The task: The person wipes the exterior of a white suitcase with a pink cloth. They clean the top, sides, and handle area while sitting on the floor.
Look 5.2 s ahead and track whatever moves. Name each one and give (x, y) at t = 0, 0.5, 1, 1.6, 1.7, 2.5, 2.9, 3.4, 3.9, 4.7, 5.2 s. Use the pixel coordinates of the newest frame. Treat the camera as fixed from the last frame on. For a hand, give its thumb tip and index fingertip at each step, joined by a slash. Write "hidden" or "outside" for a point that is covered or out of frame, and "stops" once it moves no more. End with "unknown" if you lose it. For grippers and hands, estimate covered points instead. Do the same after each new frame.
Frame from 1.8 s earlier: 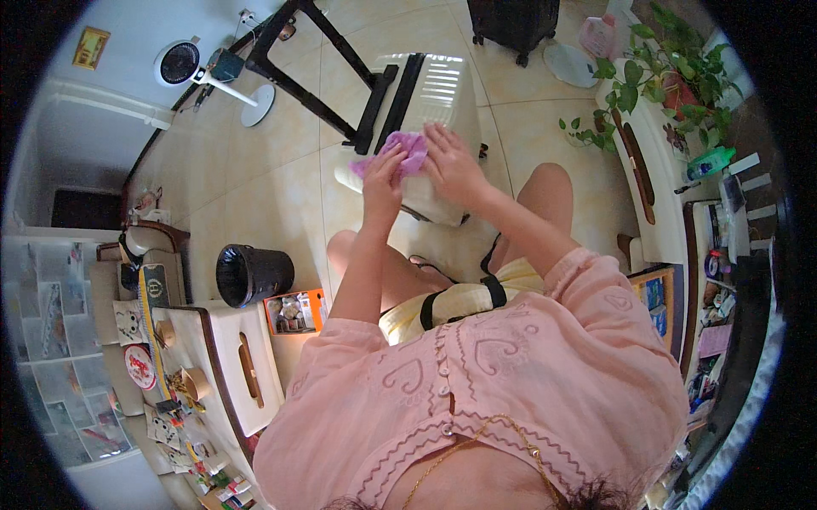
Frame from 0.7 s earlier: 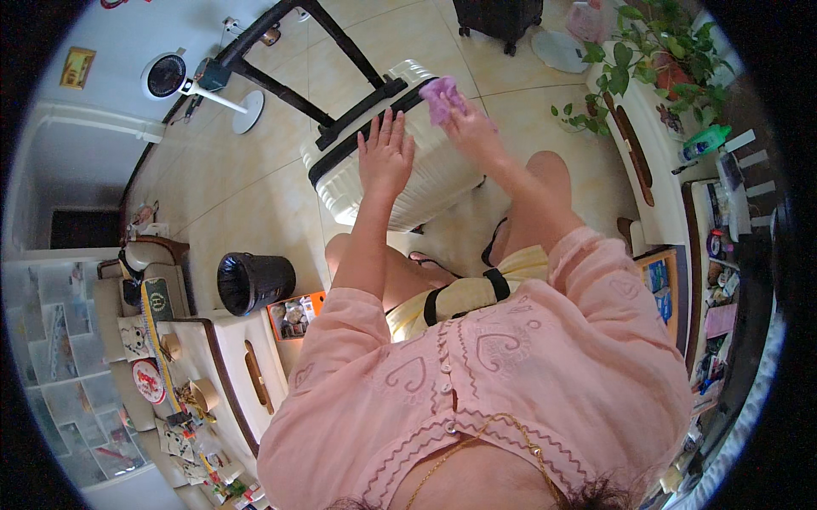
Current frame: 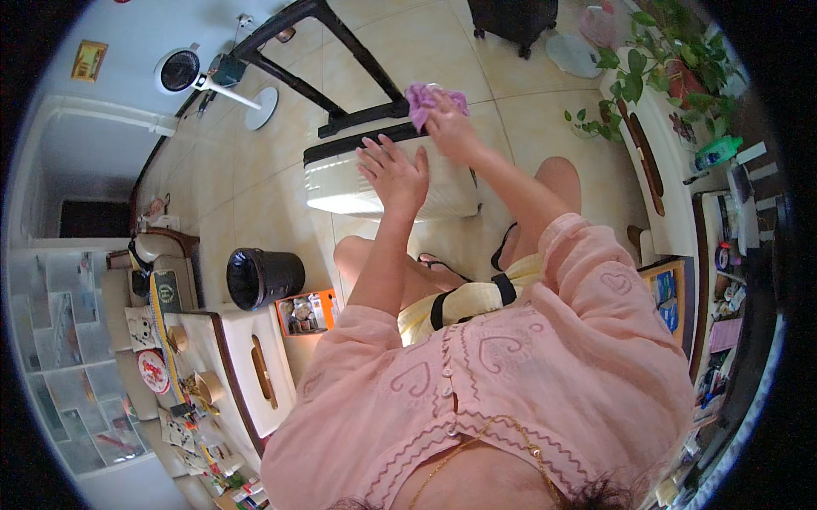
white hard-shell suitcase: (393, 159) (392, 168) (395, 168) (430, 156) (433, 152) (425, 144) (407, 152) (403, 151) (420, 146) stops
pink cloth: (433, 103) (446, 135) (452, 129) (452, 146) (457, 142) (454, 107) (429, 151) (433, 126) (440, 125) (487, 128) (465, 142)
left hand: (420, 149)/(379, 136) (407, 176)/(377, 146) (392, 154)/(357, 145) (399, 171)/(387, 143) (403, 168)/(390, 141) (422, 161)/(408, 134) (398, 159)/(378, 140) (405, 160)/(385, 136) (413, 154)/(399, 126) unknown
right hand: (425, 117)/(424, 103) (437, 161)/(439, 152) (446, 152)/(447, 142) (453, 168)/(441, 139) (456, 168)/(443, 138) (454, 121)/(450, 95) (429, 175)/(425, 157) (438, 147)/(428, 129) (443, 145)/(436, 130) (499, 139)/(483, 127) (477, 162)/(461, 148)

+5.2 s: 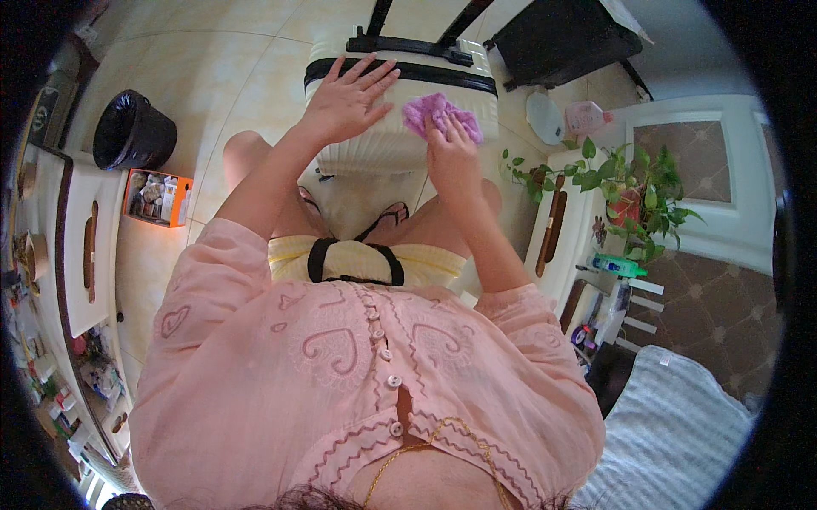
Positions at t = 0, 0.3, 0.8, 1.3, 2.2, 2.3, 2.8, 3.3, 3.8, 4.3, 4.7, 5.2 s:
white hard-shell suitcase: (398, 97) (399, 97) (400, 96) (408, 96) (408, 94) (407, 94) (416, 96) (415, 95) (419, 98) (412, 98) (402, 99) (408, 91)
pink cloth: (439, 117) (462, 93) (455, 98) (439, 118) (437, 91) (436, 95) (435, 110) (429, 108) (463, 116) (475, 125) (472, 120) (448, 134)
right hand: (434, 140)/(430, 119) (454, 107)/(454, 93) (453, 117)/(449, 99) (438, 140)/(423, 116) (433, 106)/(422, 85) (431, 114)/(420, 93) (432, 132)/(419, 110) (423, 131)/(412, 110) (456, 137)/(451, 110) (478, 142)/(471, 115) (432, 133)/(473, 121) (417, 123)/(428, 121)

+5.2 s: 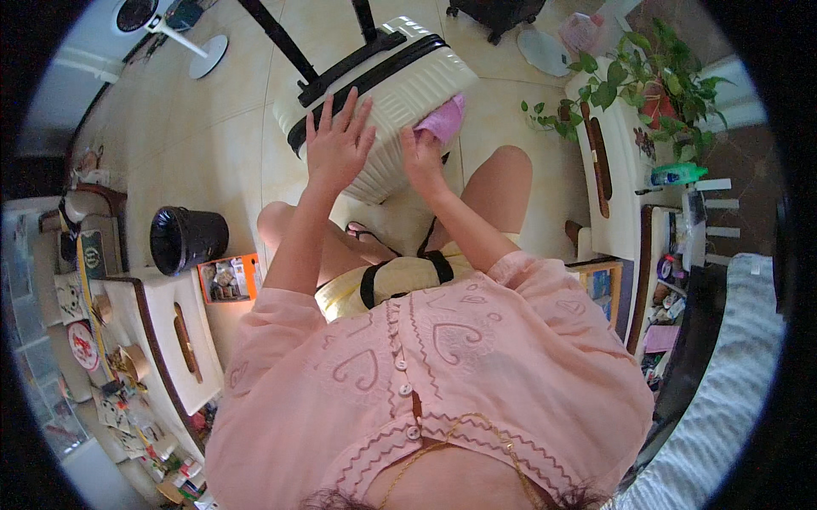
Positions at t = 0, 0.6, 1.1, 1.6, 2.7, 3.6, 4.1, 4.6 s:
white hard-shell suitcase: (379, 105) (379, 103) (374, 102) (369, 100) (360, 102) (387, 126) stops
pink cloth: (442, 121) (439, 128) (390, 115) (364, 127) (297, 102) (356, 110) (328, 85) (310, 84)
left hand: (371, 130)/(368, 99) (366, 128)/(363, 98) (345, 123)/(347, 95) (326, 120)/(326, 96) (295, 112)/(282, 98) (367, 122)/(339, 117) (336, 89)/(310, 88) (326, 93)/(309, 82)
right hand: (406, 128)/(419, 119) (439, 102)/(423, 117) (373, 145)/(376, 118) (355, 160)/(353, 141) (364, 128)/(367, 94) (374, 134)/(366, 101) (372, 140)/(362, 104) (370, 141)/(362, 106)

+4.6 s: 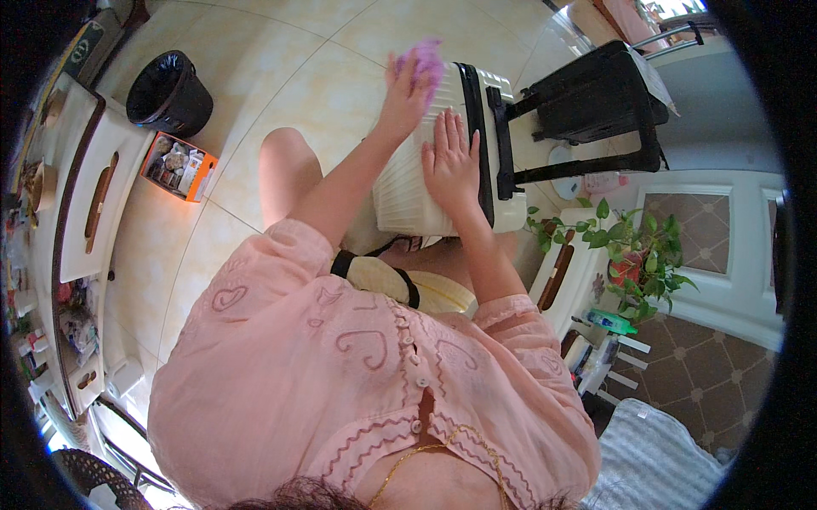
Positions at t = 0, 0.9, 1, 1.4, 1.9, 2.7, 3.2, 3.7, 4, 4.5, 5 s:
white hard-shell suitcase: (447, 150) (444, 150) (445, 147) (455, 134) (461, 138) (459, 136) (463, 137) (462, 139) (463, 138) (460, 137) (471, 141)
pink cloth: (420, 64) (405, 96) (400, 140) (432, 102) (451, 123) (447, 120) (398, 160) (444, 133) (397, 163) (433, 131) (390, 127)
left hand: (427, 83)/(417, 61) (409, 107)/(404, 97) (410, 139)/(406, 133) (446, 124)/(446, 105) (444, 133)/(436, 109) (438, 125)/(430, 101) (413, 160)/(413, 153) (435, 145)/(426, 120) (409, 165)/(408, 159) (429, 146)/(424, 124) (397, 141)/(401, 137)
right hand: (427, 147)/(443, 116) (429, 147)/(446, 116) (435, 140)/(451, 111) (473, 127)/(482, 102) (475, 137)/(485, 115) (469, 135)/(483, 114) (476, 134)/(487, 114) (471, 138)/(485, 114) (477, 133)/(487, 113) (474, 130)/(484, 112) (484, 129)/(490, 111)

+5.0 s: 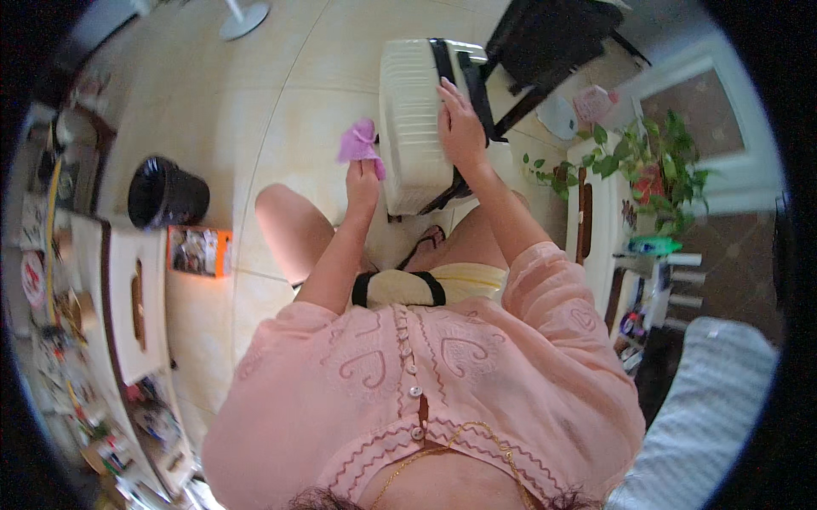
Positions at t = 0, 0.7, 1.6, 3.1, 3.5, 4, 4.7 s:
white hard-shell suitcase: (437, 125) (439, 121) (411, 126) (397, 120) (395, 122) stops
pink cloth: (361, 144) (419, 127) (398, 96) (451, 122) (493, 142) (400, 120) (375, 125)
left hand: (373, 155)/(376, 149) (419, 150)/(423, 120) (413, 118)/(413, 94) (404, 124)/(406, 95) (403, 125)/(405, 96) (395, 130)/(391, 101) (282, 126)/(258, 118)
right hand: (443, 108)/(441, 89) (453, 143)/(458, 125) (435, 162)/(454, 130) (447, 144)/(438, 128) (491, 148)/(491, 137) (404, 126)/(404, 99) (401, 136)/(405, 105)

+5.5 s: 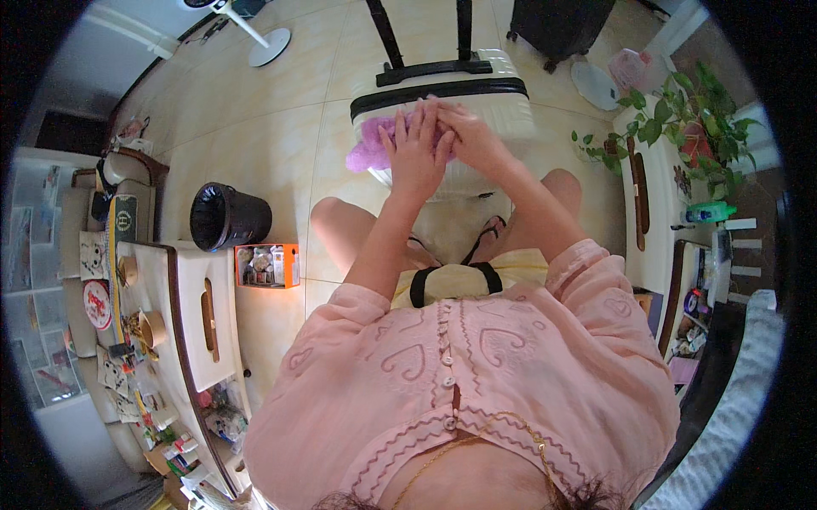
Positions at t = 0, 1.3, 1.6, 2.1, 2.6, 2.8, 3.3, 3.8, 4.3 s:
white hard-shell suitcase: (443, 121) (440, 119) (431, 123) (417, 131) (419, 130) (420, 131) (423, 134) stops
pink cloth: (374, 144) (503, 117) (478, 158) (442, 136) (444, 135) (454, 149) (451, 168) (461, 161) (443, 190)
left hand: (446, 136)/(433, 109) (482, 130)/(483, 104) (446, 125)/(437, 94) (418, 128)/(409, 101) (420, 131)/(412, 104) (421, 135)/(413, 108) (425, 136)/(417, 109) (434, 136)/(426, 110) (429, 133)/(420, 106)
right hand: (439, 136)/(427, 113) (513, 134)/(503, 114) (494, 176)/(480, 156) (451, 154)/(442, 138) (461, 144)/(446, 134) (467, 164)/(453, 153) (467, 178)/(454, 167) (467, 174)/(462, 159) (456, 205)/(446, 195)

